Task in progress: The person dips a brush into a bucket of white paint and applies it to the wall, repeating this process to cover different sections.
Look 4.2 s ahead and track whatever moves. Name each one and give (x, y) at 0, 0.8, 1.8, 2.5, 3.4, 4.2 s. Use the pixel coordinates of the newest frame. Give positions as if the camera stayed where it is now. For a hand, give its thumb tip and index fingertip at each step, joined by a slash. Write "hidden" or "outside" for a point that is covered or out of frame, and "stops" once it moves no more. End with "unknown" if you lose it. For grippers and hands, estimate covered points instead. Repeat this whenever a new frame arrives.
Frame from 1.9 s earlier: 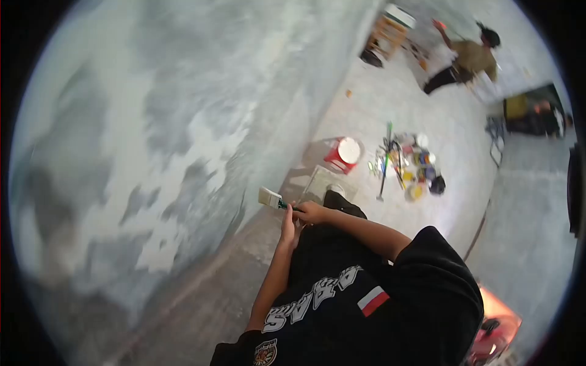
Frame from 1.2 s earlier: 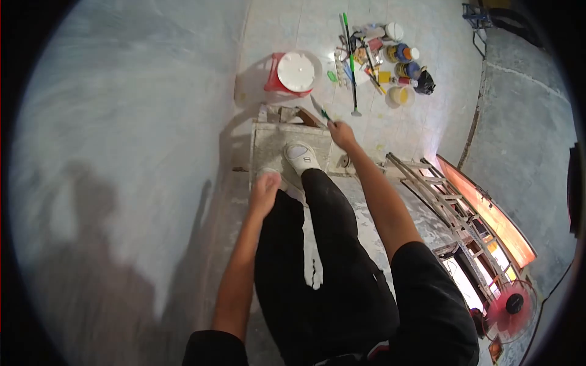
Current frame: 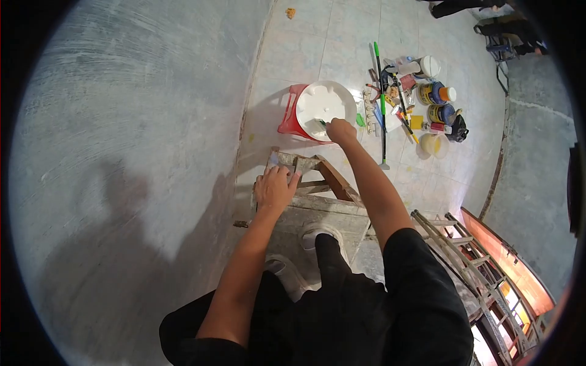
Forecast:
paintbrush with green handle: (322, 123) (323, 135) (323, 134) (330, 133) (325, 144) (335, 144)
right hand: (332, 126)/(333, 128) (333, 141)/(337, 147) (329, 132)/(338, 132) (341, 139)/(344, 153) (331, 152)/(330, 159) (345, 150)/(346, 162)

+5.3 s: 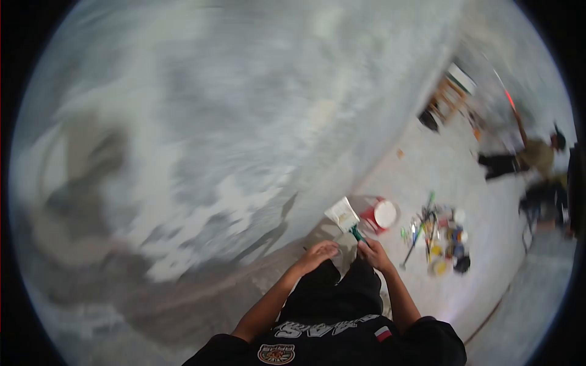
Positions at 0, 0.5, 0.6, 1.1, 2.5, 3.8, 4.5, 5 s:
paintbrush with green handle: (350, 223) (339, 262) (335, 268) (242, 259) (246, 250) (242, 228) (268, 250) (243, 219)
left hand: (333, 250)/(336, 245) (359, 292)/(348, 275) (358, 292)/(352, 276) (260, 293)/(271, 279) (263, 282)/(268, 273) (253, 250)/(272, 256) (282, 274)/(297, 273) (255, 240)/(269, 241)
right hand: (359, 242)/(360, 253) (369, 276)/(369, 280) (369, 281)/(350, 278) (286, 279)/(261, 261) (284, 274)/(289, 286) (278, 257)/(292, 276) (303, 276)/(315, 288) (274, 244)/(288, 259)

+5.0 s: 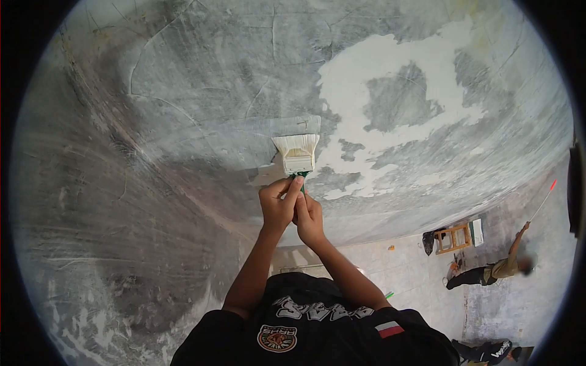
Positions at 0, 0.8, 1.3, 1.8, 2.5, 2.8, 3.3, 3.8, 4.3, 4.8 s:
paintbrush with green handle: (299, 167) (296, 203) (294, 183) (289, 201) (293, 200) (294, 215) (292, 183) (297, 217) (292, 188) (297, 211)
left hand: (299, 179)/(301, 188) (295, 215)/(293, 224) (294, 193)/(291, 208) (290, 212)/(289, 227) (294, 208)/(291, 222) (295, 224)/(296, 235) (292, 194)/(293, 200) (298, 223)/(297, 232) (292, 200)/(294, 205) (300, 216)/(300, 222)
right hand: (299, 193)/(294, 210) (297, 229)/(289, 242) (296, 207)/(290, 223) (291, 230)/(285, 246) (294, 220)/(289, 233) (297, 236)/(291, 249) (296, 205)/(288, 221) (300, 232)/(296, 243) (300, 209)/(292, 225) (304, 223)/(299, 238)

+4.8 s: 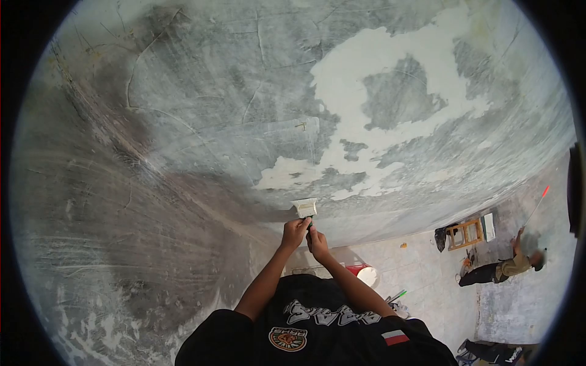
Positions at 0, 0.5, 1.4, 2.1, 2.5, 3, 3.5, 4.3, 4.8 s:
paintbrush with green handle: (307, 213) (312, 224) (305, 221) (304, 208) (300, 203) (304, 226) (297, 198) (295, 209) (308, 225)
left hand: (309, 218)/(310, 224) (312, 235)/(312, 241) (306, 226)/(310, 232) (305, 221)/(310, 217) (301, 207)/(307, 212) (306, 231)/(311, 241) (299, 204)/(305, 216) (300, 217)/(308, 229) (309, 229)/(307, 242)
right hand: (314, 225)/(309, 241) (320, 239)/(306, 256) (310, 235)/(305, 249) (305, 223)/(305, 218) (300, 220)/(301, 212) (305, 245)/(306, 240) (301, 221)/(301, 225) (302, 234)/(302, 236) (312, 239)/(312, 240)

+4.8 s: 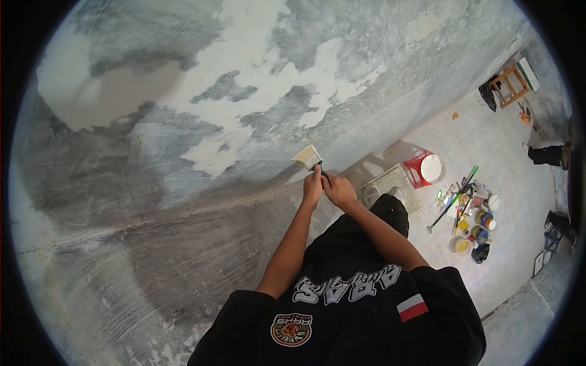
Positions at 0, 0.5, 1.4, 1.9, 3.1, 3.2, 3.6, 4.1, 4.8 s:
paintbrush with green handle: (313, 162) (259, 171) (316, 170) (269, 161) (313, 157) (325, 158) (333, 168) (248, 149) (321, 166)
left hand: (317, 165)/(325, 179) (267, 177)/(290, 177) (317, 176)/(331, 185) (273, 166)/(290, 167) (317, 160)/(327, 163) (327, 161)/(336, 166) (336, 173)/(346, 180) (256, 156)/(277, 159) (324, 171)/(335, 184)
right hand: (323, 177)/(326, 175) (287, 188)/(295, 187) (324, 187)/(327, 187) (287, 177)/(291, 173) (330, 168)/(329, 166) (337, 170)/(336, 169) (344, 181)/(346, 180) (277, 170)/(281, 168) (333, 184)/(336, 183)

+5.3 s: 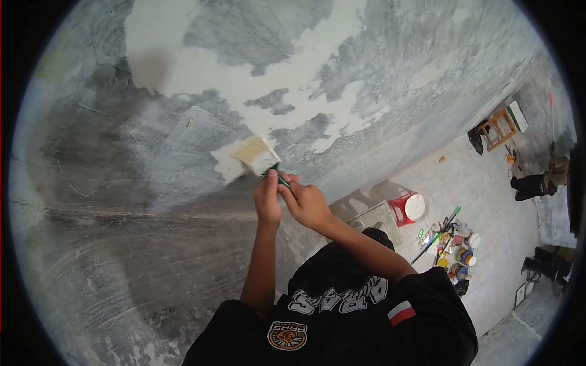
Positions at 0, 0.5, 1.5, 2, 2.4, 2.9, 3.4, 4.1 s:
paintbrush with green handle: (266, 162) (311, 180) (223, 164) (290, 168) (312, 194) (239, 147) (293, 169) (262, 208)
left hand: (268, 171)/(287, 182) (314, 184)/(322, 195) (220, 183)/(248, 183) (291, 177)/(304, 186) (316, 197)/(324, 208) (232, 173)/(261, 172) (290, 180)/(305, 181) (263, 220)/(284, 219)
right hand: (282, 189)/(289, 195) (318, 195)/(318, 199) (245, 196)/(250, 202) (299, 188)/(303, 195) (317, 208)/(323, 216) (264, 181)/(270, 194) (300, 188)/(301, 181) (283, 233)/(287, 231)

